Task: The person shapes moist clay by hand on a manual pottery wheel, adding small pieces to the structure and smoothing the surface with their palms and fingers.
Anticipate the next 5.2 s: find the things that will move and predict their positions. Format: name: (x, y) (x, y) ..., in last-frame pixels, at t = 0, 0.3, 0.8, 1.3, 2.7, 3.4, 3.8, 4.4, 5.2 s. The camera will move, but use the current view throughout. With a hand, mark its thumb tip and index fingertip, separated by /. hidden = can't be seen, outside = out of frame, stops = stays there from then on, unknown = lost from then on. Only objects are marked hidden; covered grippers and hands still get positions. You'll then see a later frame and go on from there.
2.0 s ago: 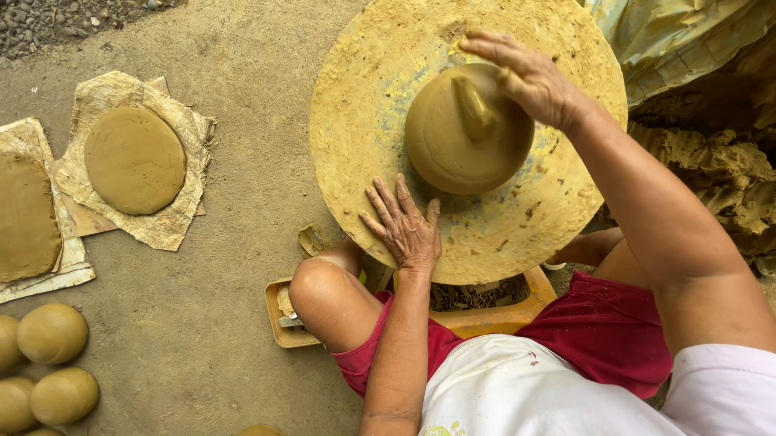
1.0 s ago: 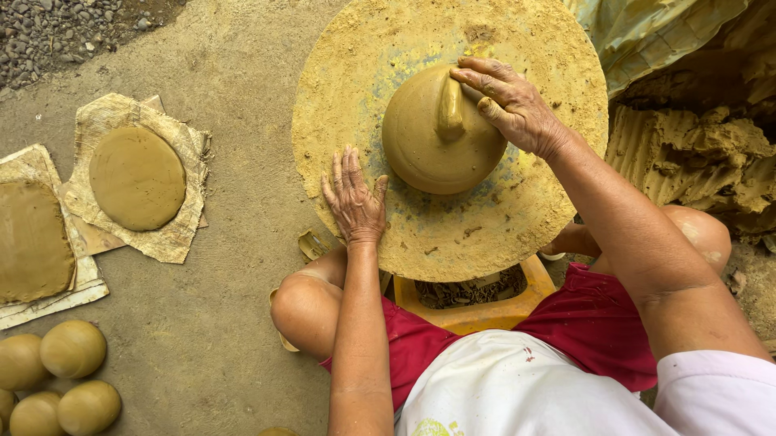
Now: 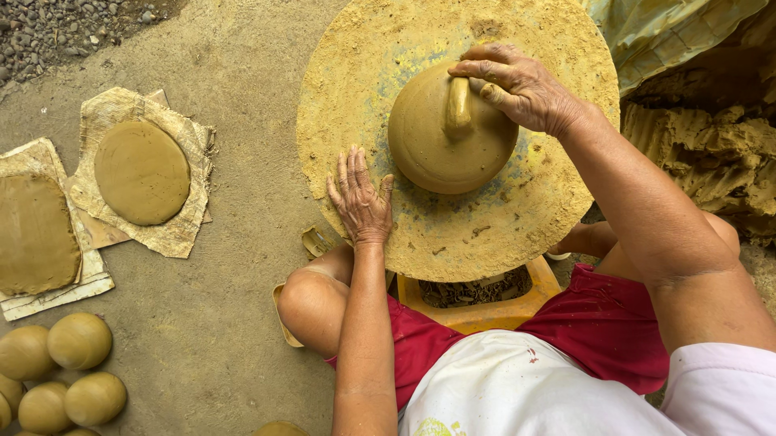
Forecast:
right hand: (473, 90)/(453, 70) (483, 80)/(453, 60) (488, 86)/(460, 54) (481, 138)/(472, 76) (491, 90)/(467, 58) (492, 83)/(453, 77) (472, 87)/(451, 90) (499, 137)/(469, 95) (470, 157)/(471, 100)

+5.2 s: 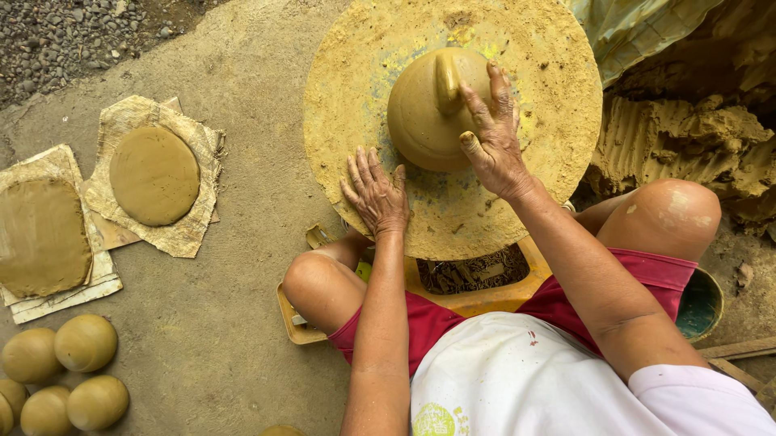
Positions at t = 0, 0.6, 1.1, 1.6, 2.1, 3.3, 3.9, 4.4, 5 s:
left hand: (401, 165)/(369, 149) (419, 178)/(386, 163) (455, 200)/(430, 181) (396, 174)/(367, 163) (412, 178)/(377, 165) (405, 171)/(372, 166) (422, 175)/(389, 168) (437, 189)/(404, 176) (490, 214)/(465, 190)
right hand: (461, 137)/(461, 88) (450, 140)/(462, 89) (437, 136)/(466, 85) (435, 135)/(463, 81) (434, 134)/(466, 77) (431, 135)/(464, 84) (436, 138)/(467, 90) (437, 136)/(466, 103) (440, 129)/(466, 95)

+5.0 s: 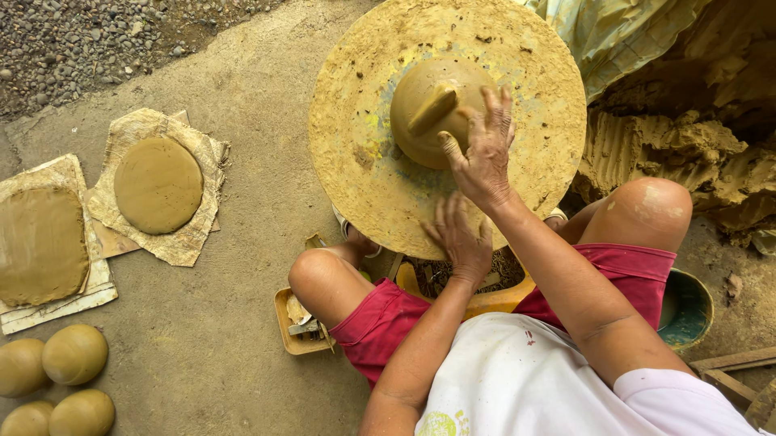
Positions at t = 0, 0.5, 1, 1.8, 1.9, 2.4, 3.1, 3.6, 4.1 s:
left hand: (486, 222)/(462, 198) (395, 202)/(367, 194) (442, 210)/(413, 194) (414, 209)/(386, 197) (416, 209)/(389, 197) (432, 210)/(405, 196) stops
right hand: (438, 138)/(462, 108) (435, 140)/(460, 94) (440, 131)/(446, 91) (449, 141)/(452, 100) (445, 152)/(452, 112) (423, 178)/(436, 128) (440, 178)/(436, 130) (445, 177)/(438, 133) (447, 169)/(437, 126)

